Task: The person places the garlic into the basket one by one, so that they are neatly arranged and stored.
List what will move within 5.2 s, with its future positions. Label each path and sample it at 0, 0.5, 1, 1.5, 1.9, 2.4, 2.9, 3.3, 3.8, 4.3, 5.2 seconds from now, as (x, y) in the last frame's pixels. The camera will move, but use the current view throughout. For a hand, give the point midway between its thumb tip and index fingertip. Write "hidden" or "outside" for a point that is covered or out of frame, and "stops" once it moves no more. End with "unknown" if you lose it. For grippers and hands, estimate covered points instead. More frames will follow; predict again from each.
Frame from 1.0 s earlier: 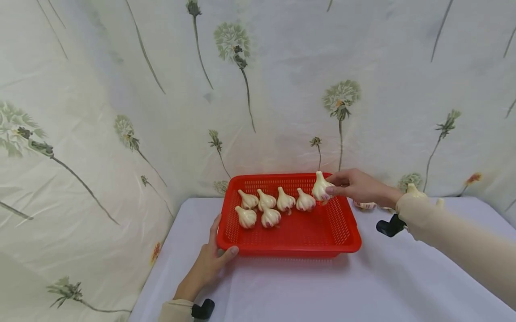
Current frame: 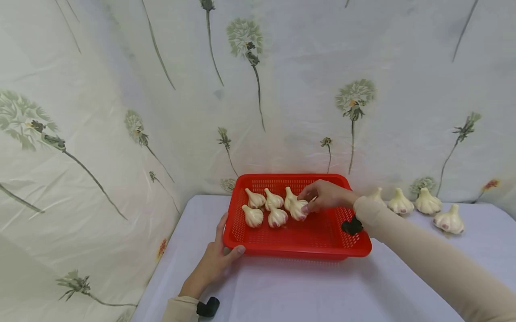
white garlic bulb: (450, 222) (450, 222) (450, 222) (450, 222) (450, 222) (450, 222) (450, 222) (450, 222) (452, 221) (454, 222) (437, 210)
right hand: (308, 204) (305, 211) (305, 210) (308, 207) (313, 199) (370, 177) (448, 193) (462, 216) (451, 218) (456, 220) (437, 206)

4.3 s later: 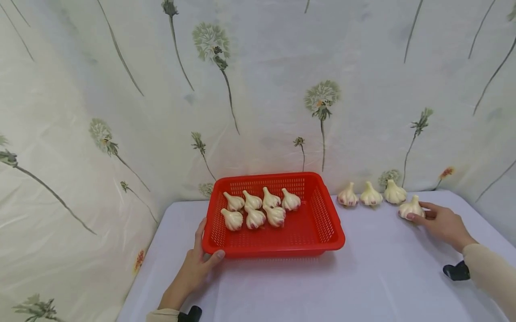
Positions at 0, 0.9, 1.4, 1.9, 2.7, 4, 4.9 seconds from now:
white garlic bulb: (411, 210) (394, 200) (367, 187) (334, 182) (297, 188) (295, 214) (297, 214)
right hand: (419, 208) (401, 196) (374, 185) (344, 178) (310, 187) (304, 209) (305, 199)

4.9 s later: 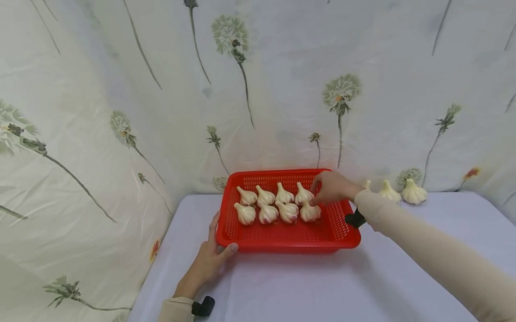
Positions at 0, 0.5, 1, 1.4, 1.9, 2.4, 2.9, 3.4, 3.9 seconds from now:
white garlic bulb: (366, 187) (366, 187) (366, 187) (365, 195) (361, 192) (362, 192) (362, 189) (357, 170) (338, 165)
right hand: (320, 197) (354, 175) (372, 184) (367, 200) (365, 197) (366, 197) (365, 196) (360, 177) (344, 168)

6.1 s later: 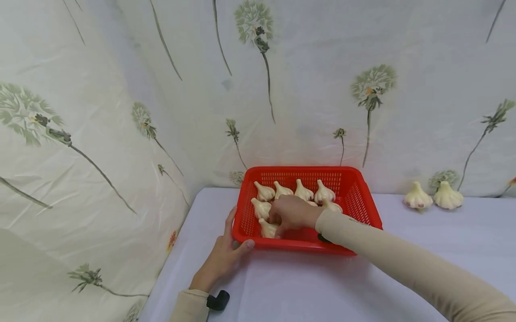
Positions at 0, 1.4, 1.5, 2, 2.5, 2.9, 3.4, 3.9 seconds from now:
right hand: (282, 230) (282, 220) (286, 214) (353, 179) (424, 190) (424, 203) (419, 201) (418, 193)

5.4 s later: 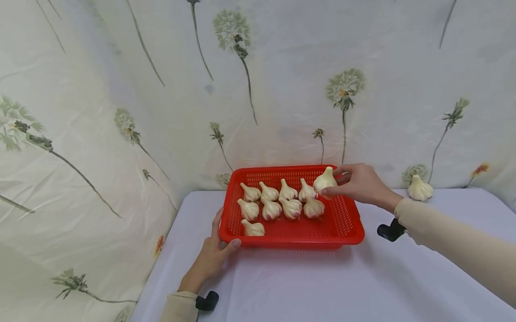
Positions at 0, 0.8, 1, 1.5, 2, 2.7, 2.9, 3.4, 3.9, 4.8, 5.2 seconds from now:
white garlic bulb: (326, 183) (293, 203) (291, 205) (279, 220) (274, 227) stops
right hand: (334, 184) (301, 200) (297, 204) (285, 218) (283, 223) (289, 215) (307, 201) (395, 178) (440, 188) (424, 190) (422, 190)

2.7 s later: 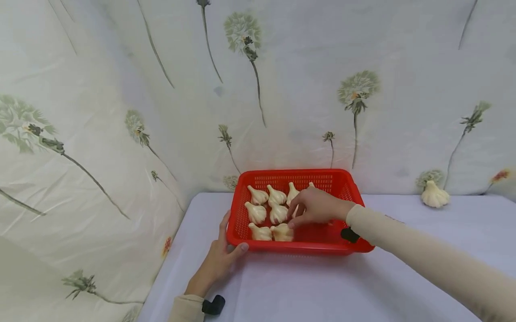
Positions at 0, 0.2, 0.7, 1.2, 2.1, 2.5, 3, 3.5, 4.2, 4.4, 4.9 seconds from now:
white garlic bulb: (435, 196) (435, 196) (435, 196) (435, 196) (436, 194) (434, 194) (433, 195) (436, 197) (403, 184) (390, 182) (345, 193)
right hand: (298, 220) (316, 206) (409, 183) (457, 194) (439, 197) (437, 196) (439, 197) (437, 199) (404, 188) (392, 186) (351, 197)

